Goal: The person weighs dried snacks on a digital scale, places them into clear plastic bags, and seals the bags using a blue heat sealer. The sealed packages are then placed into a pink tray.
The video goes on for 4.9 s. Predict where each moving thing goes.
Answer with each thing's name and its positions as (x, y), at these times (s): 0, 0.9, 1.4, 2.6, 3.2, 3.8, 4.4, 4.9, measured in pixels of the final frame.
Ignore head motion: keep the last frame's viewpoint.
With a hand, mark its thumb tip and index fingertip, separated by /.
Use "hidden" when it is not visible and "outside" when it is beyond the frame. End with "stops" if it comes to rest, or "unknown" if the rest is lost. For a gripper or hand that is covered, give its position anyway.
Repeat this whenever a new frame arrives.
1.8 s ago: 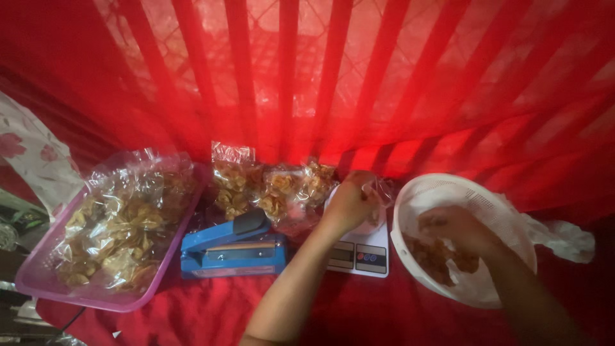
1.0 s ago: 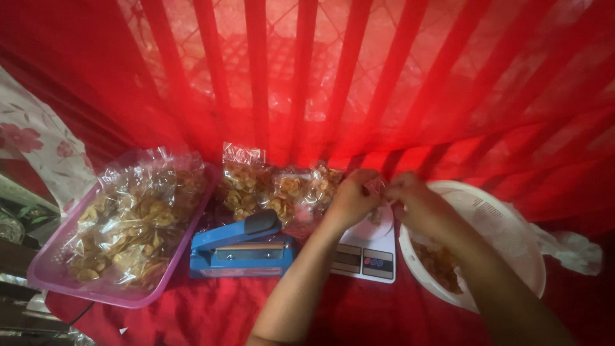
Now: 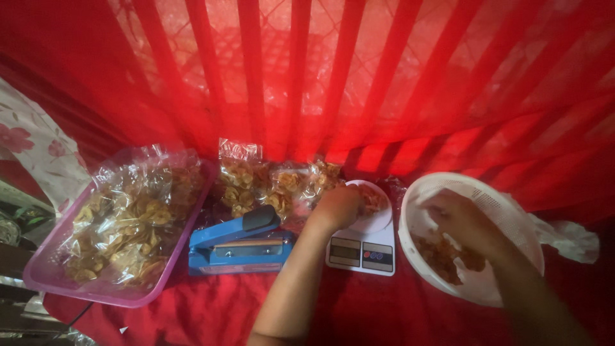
clear plastic bag of dried chips: (371, 201) (379, 201) (378, 200) (363, 192) (373, 189) (374, 195) (381, 200) (379, 202)
left hand: (359, 213)/(358, 211) (374, 201)/(382, 189) (378, 209)/(384, 192) (364, 196)/(366, 181) (370, 189)/(376, 179) (375, 198)/(380, 188) (381, 210)/(385, 196) (371, 197)/(387, 198)
right hand: (429, 219)/(422, 212) (430, 252)/(425, 250) (433, 235)/(430, 232) (387, 194)/(385, 195) (429, 241)/(421, 229) (420, 238)/(417, 251) (401, 198)/(397, 190) (415, 200)/(412, 196)

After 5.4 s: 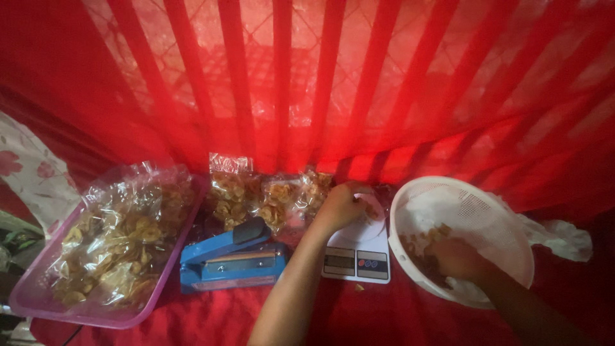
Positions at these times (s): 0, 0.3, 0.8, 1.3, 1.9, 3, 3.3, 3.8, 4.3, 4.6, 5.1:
clear plastic bag of dried chips: (372, 208) (371, 209) (371, 207) (368, 203) (370, 206) (362, 218) (364, 215) (362, 210) (363, 203) (364, 215) (373, 242)
left hand: (365, 209)/(376, 201) (366, 209)/(376, 198) (368, 205)/(375, 197) (364, 204)/(374, 196) (365, 207)/(373, 199) (361, 229)/(365, 219) (357, 230)/(368, 218) (359, 224)/(356, 217) (336, 204)/(338, 203) (355, 217)/(351, 211) (369, 229)/(371, 221)
right hand: (438, 268)/(432, 266) (433, 257)/(434, 258) (380, 201)/(376, 192) (371, 279)/(363, 271) (383, 275)/(386, 285) (392, 227)/(375, 227) (420, 223)/(410, 217) (376, 238)/(365, 225) (387, 200)/(389, 200) (387, 207)/(385, 206) (404, 233)/(403, 231)

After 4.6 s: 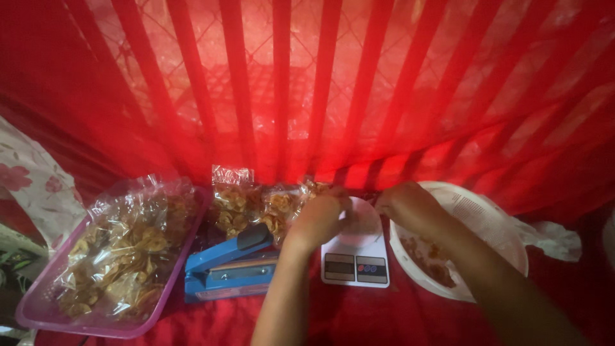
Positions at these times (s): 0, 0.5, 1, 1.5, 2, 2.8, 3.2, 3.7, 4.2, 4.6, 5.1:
clear plastic bag of dried chips: (361, 220) (370, 243) (364, 212) (364, 205) (384, 200) (381, 200) (380, 204) (370, 208) (374, 206) (367, 207) (368, 211)
left hand: (353, 221)/(349, 216) (366, 230)/(367, 223) (362, 216)/(354, 210) (363, 208)/(361, 207) (377, 210)/(380, 207) (376, 211)/(379, 209) (378, 212)/(382, 209) (369, 214)/(375, 210) (365, 215)/(370, 213) (358, 220)/(370, 207) (360, 224)/(372, 211)
right hand: (383, 212)/(381, 212) (399, 235)/(399, 233) (383, 212)/(387, 206) (432, 255)/(428, 246) (463, 263)/(463, 259) (463, 227)/(459, 224) (382, 196)/(373, 192) (389, 213)/(387, 210) (429, 235)/(426, 231) (442, 270)/(439, 266) (443, 275)/(431, 269)

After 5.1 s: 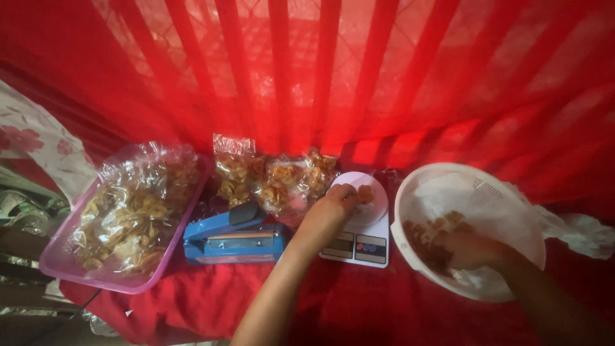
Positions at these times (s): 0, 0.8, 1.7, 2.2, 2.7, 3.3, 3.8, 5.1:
clear plastic bag of dried chips: (364, 196) (361, 199) (357, 204) (360, 193) (357, 202) (352, 201) (357, 214) (350, 215)
pinch of dried chips: (437, 240) (385, 178) hidden hidden hidden hidden hidden hidden
left hand: (355, 210)/(369, 196) (361, 208)/(365, 201) (334, 210)/(343, 199) (339, 204)/(349, 190) (345, 228)/(355, 215) (336, 226)/(343, 214) (330, 216)/(333, 208) (329, 209)/(308, 168)
right hand: (445, 264)/(433, 256) (384, 182)/(381, 170) (384, 203)/(388, 204) (386, 202)/(386, 201) (379, 221)/(373, 219) (373, 226)/(361, 214) (388, 207)/(381, 207) (373, 204)/(370, 190)

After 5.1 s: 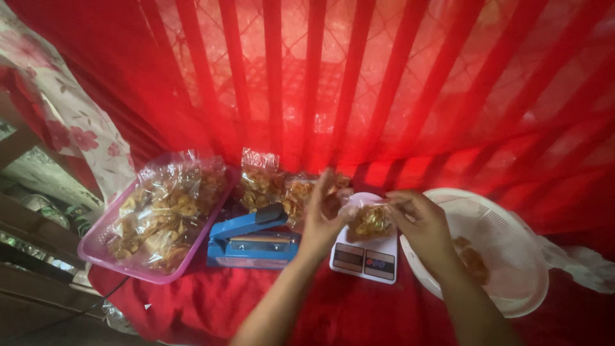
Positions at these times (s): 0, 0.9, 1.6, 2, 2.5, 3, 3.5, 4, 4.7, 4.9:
clear plastic bag of dried chips: (370, 219) (367, 223) (349, 236) (285, 265) (265, 274) (265, 272) (265, 263) stops
left hand: (353, 210)/(336, 175) (353, 210)/(363, 206) (330, 216)/(343, 221) (263, 242)/(274, 252) (242, 259)/(258, 262) (251, 290)/(260, 270) (258, 275)/(260, 264) (255, 270)/(260, 261) stops
right hand: (391, 212)/(389, 200) (379, 206)/(373, 203) (361, 219)/(357, 224) (290, 250)/(291, 247) (264, 260)/(266, 257) (265, 249)/(266, 247) (274, 236)/(275, 233) (274, 236)/(277, 229) (264, 234)/(269, 225) (261, 235)/(267, 225)

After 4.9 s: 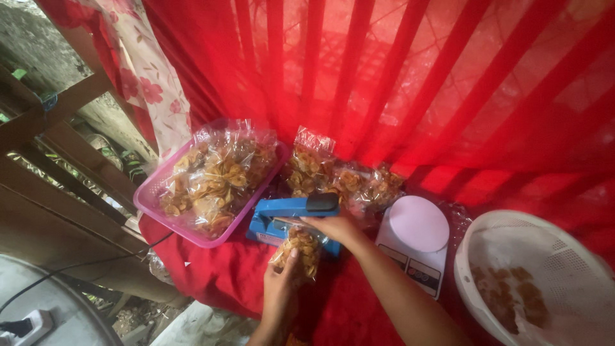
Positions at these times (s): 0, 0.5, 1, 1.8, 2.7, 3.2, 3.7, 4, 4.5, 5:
clear plastic bag of dried chips: (299, 249) (297, 248) (295, 249) (309, 252) (318, 249) (312, 256) (307, 249) stops
left hand: (294, 251)/(298, 245) (290, 249)/(295, 244) (289, 250)/(294, 242) (304, 264)/(304, 247) (297, 261)/(296, 232) (292, 241)/(299, 243) (289, 224)/(284, 232) (283, 227)/(277, 230) (291, 255)/(295, 251) (290, 255)/(294, 249)
right hand: (301, 219)/(308, 210) (324, 195)/(318, 190) (326, 227)/(316, 212) (329, 237)/(331, 225) (336, 243)/(332, 235) (329, 243)/(325, 238) (318, 225)/(316, 223) (319, 223)/(318, 220) (322, 224)/(319, 220) (311, 223)/(313, 215)

